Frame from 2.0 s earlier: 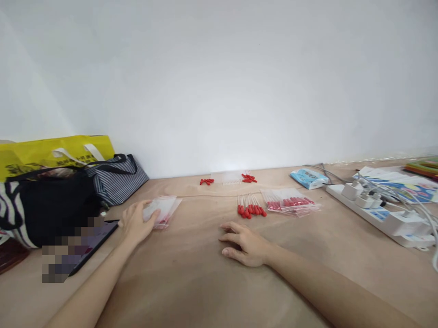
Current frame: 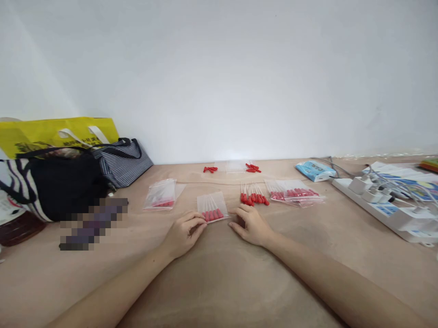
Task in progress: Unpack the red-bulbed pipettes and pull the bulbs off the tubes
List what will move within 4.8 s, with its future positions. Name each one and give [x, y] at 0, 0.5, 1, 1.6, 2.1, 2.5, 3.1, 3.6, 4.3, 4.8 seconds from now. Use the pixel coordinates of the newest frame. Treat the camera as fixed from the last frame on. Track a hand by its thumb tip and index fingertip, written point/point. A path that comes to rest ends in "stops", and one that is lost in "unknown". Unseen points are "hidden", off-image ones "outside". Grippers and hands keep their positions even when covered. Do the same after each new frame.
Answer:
clear zip bag: [212, 207] [220, 204] [219, 204] [218, 204] [221, 209] [220, 223] stops
left hand: [205, 225]/[208, 226] [221, 221]/[219, 226] [224, 218]/[225, 220] [221, 215]/[222, 222] [214, 211]/[220, 204] [214, 223]/[212, 223] [213, 220]/[214, 222] stops
right hand: [232, 224]/[228, 214] [234, 222]/[230, 223] [231, 217]/[229, 221] [227, 221]/[226, 226] [236, 224]/[237, 225] [235, 223]/[233, 217] [234, 219]/[232, 215] [232, 227]/[229, 214] [230, 224]/[225, 220] [234, 226]/[224, 220]

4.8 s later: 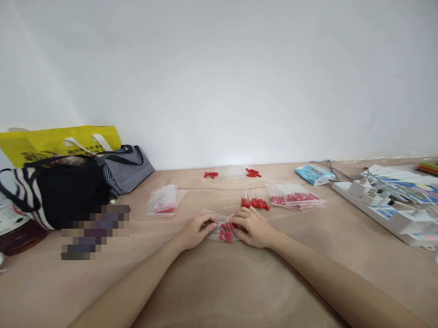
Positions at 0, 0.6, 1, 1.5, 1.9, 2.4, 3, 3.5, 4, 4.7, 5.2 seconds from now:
clear zip bag: [222, 228] [222, 228] [222, 228] [222, 228] [223, 227] [210, 230] [212, 234] [212, 234] [206, 227] [209, 226] [211, 227]
bunch of red-bulbed pipettes: [233, 225] [234, 224] [236, 226] [240, 224] [242, 218] [259, 186] [237, 202] stops
bunch of red-bulbed pipettes: hidden hidden [207, 239] [207, 239] [207, 239] [207, 239] [207, 239] [207, 239] [207, 239] [218, 233] [226, 232]
left hand: [216, 224]/[218, 226] [216, 225]/[218, 226] [216, 224]/[217, 226] [215, 224]/[217, 224] [214, 223]/[216, 224] [199, 216]/[206, 217] [235, 201]/[235, 198] [229, 202]/[229, 198] [199, 236]/[206, 223] [202, 235]/[209, 221] [202, 238]/[212, 222]
right hand: [237, 231]/[227, 225] [236, 232]/[229, 225] [237, 233]/[232, 226] [247, 232]/[235, 225] [242, 224]/[240, 218] [258, 189]/[259, 188] [234, 206]/[233, 204] [248, 213]/[243, 211] [217, 241]/[214, 239] [221, 240]/[221, 234] [230, 239]/[225, 231]

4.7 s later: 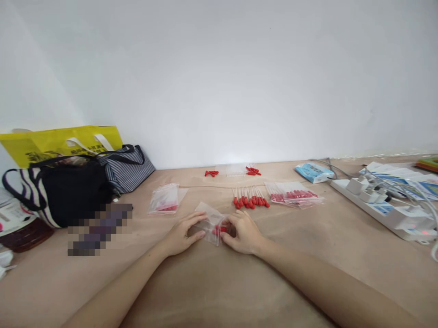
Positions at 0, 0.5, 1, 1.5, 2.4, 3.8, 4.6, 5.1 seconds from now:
clear zip bag: [211, 223] [212, 225] [214, 224] [210, 224] hidden [206, 226] [165, 196] [162, 198]
bunch of red-bulbed pipettes: [219, 230] [227, 229] [242, 225] [266, 206] [244, 201] hidden hidden hidden
left hand: [204, 232]/[211, 218] [204, 235]/[213, 219] [204, 236]/[213, 221] [217, 238]/[223, 219] unknown
right hand: [222, 236]/[222, 230] [231, 236]/[226, 228] [245, 231]/[239, 228] [269, 208]/[267, 202] [247, 200]/[240, 200] [232, 250]/[222, 237] [232, 245]/[224, 235] [232, 246]/[224, 235]

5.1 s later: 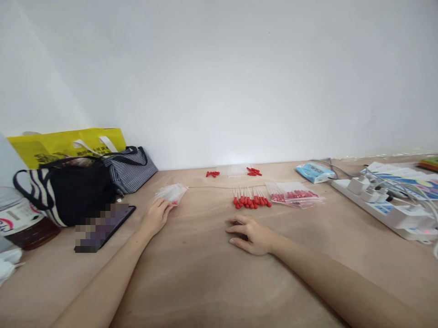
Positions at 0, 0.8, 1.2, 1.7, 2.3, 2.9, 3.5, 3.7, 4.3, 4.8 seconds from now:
clear zip bag: [169, 201] [212, 208] [212, 209] [217, 211] [217, 211] [215, 210] [216, 215] [217, 216] [216, 227] [217, 229]
left hand: [172, 205]/[172, 209] [222, 222]/[222, 222] [210, 221]/[210, 228] [219, 227]/[216, 232] [220, 229]/[216, 233] [221, 224]/[224, 227] [212, 218]/[214, 221] [209, 219]/[210, 225] [215, 237]/[216, 220] [217, 241]/[213, 230]
right hand: [233, 244]/[225, 234] [237, 231]/[231, 227] [238, 231]/[231, 224] [233, 225]/[224, 225] [228, 225]/[226, 228] [225, 224]/[223, 228] [225, 230]/[224, 235] [232, 232]/[231, 236] [231, 228]/[227, 223] [226, 235]/[230, 223]

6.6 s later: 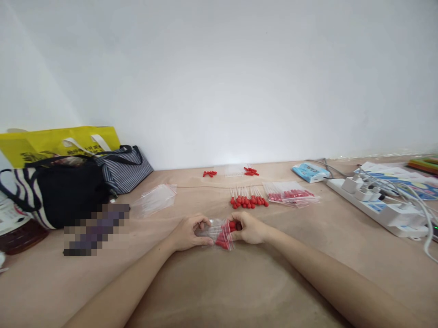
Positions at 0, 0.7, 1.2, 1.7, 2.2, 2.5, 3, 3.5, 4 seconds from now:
bunch of red-bulbed pipettes: [231, 226] [236, 216] [251, 189] [218, 201] [227, 203] stops
left hand: [214, 244]/[209, 228] [212, 241]/[208, 227] [206, 215]/[204, 212] [224, 195]/[222, 200] [226, 198]/[223, 198] [227, 195]/[227, 193] [207, 238]/[218, 225] [214, 241]/[220, 223] [213, 236]/[220, 223]
right hand: [227, 240]/[226, 231] [231, 223]/[235, 216] [254, 186]/[257, 184] [220, 203]/[217, 202] [232, 209]/[228, 208] [241, 226]/[240, 228] [225, 244]/[220, 242] [221, 258]/[217, 247] [221, 259]/[212, 248]

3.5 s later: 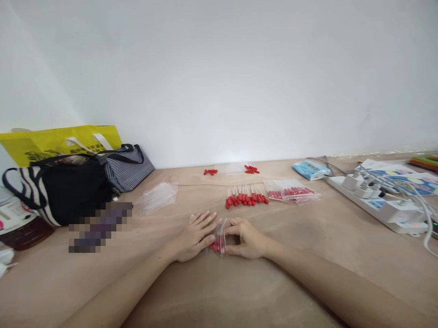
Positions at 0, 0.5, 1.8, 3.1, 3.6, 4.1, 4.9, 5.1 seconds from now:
clear zip bag: [212, 234] [212, 235] [207, 233] [206, 232] [206, 232] [208, 232] [202, 234] [172, 201]
bunch of red-bulbed pipettes: [216, 245] [216, 244] [247, 223] [222, 200] stops
left hand: [215, 238]/[221, 221] [214, 233]/[221, 220] [207, 241]/[215, 221] [233, 195]/[229, 197] [230, 189]/[227, 193] [206, 223]/[212, 220] [196, 226]/[190, 225] [161, 201]/[160, 205]
right hand: [221, 254]/[218, 244] [222, 255]/[213, 244] [246, 234]/[244, 226] [237, 227]/[232, 224] [236, 233]/[230, 229] [233, 235]/[221, 228] [225, 248]/[216, 236] [226, 244]/[219, 235]

